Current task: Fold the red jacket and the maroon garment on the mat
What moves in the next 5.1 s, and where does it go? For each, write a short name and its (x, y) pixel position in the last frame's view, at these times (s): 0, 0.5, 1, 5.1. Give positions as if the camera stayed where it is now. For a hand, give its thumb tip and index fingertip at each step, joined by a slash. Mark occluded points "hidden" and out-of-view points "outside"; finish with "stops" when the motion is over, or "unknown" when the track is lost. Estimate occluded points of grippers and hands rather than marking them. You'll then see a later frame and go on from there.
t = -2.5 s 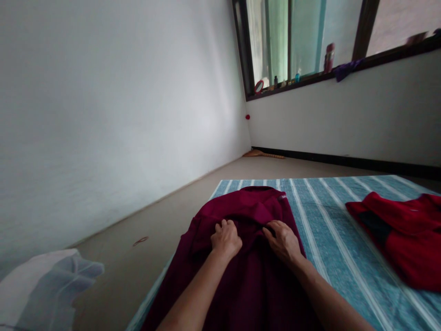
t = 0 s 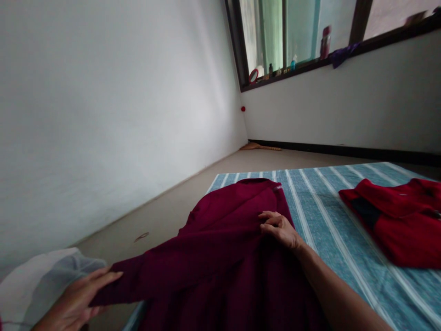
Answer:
maroon long-sleeved garment: (232, 256) (233, 254) (234, 253) (233, 265)
left hand: (124, 261)/(119, 272) (168, 258)/(168, 250) (259, 232)/(261, 237) (283, 323)/(286, 298)
right hand: (259, 225)/(261, 233) (263, 212)/(264, 233) (268, 207)/(262, 224) (267, 222)/(264, 203)

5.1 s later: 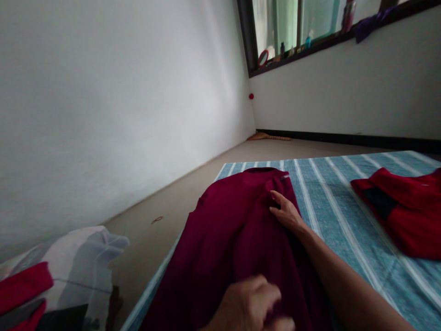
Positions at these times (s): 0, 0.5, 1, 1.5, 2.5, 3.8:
maroon long-sleeved garment: (238, 246) (240, 239) (248, 233) (245, 239) (248, 255) (237, 304)
left hand: (283, 295)/(287, 276) (269, 239)/(262, 222) (270, 186)/(265, 188) (268, 186)/(267, 178) (270, 208)/(270, 203) (293, 273)/(286, 246)
right hand: (272, 208)/(270, 191) (273, 209)/(270, 190) (272, 207)/(271, 188) (273, 207)/(273, 188) (276, 207)/(270, 202) (306, 267)/(305, 268)

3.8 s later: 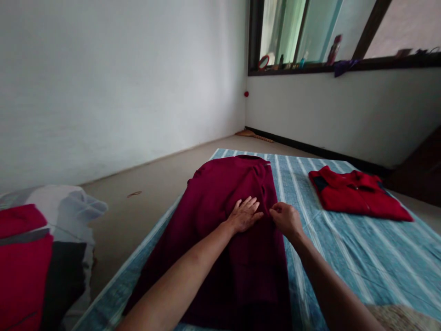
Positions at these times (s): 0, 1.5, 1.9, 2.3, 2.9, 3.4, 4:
right hand: (271, 211)/(270, 213) (265, 238)/(271, 221) (272, 244)/(270, 228) (260, 236)/(253, 223) (253, 236)/(250, 222) stops

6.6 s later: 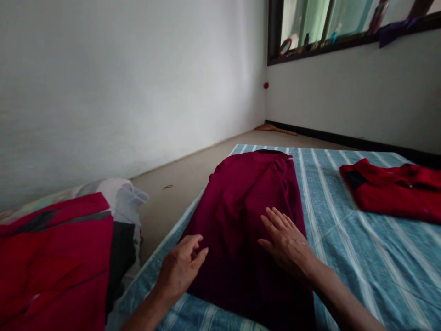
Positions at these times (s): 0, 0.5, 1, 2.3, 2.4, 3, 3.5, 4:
left hand: (206, 250)/(207, 240) (205, 293)/(222, 286) (202, 309)/(214, 298) (241, 268)/(242, 242) (241, 270)/(242, 243) (242, 270)/(241, 240) (227, 252)/(230, 233) (220, 255)/(229, 234)

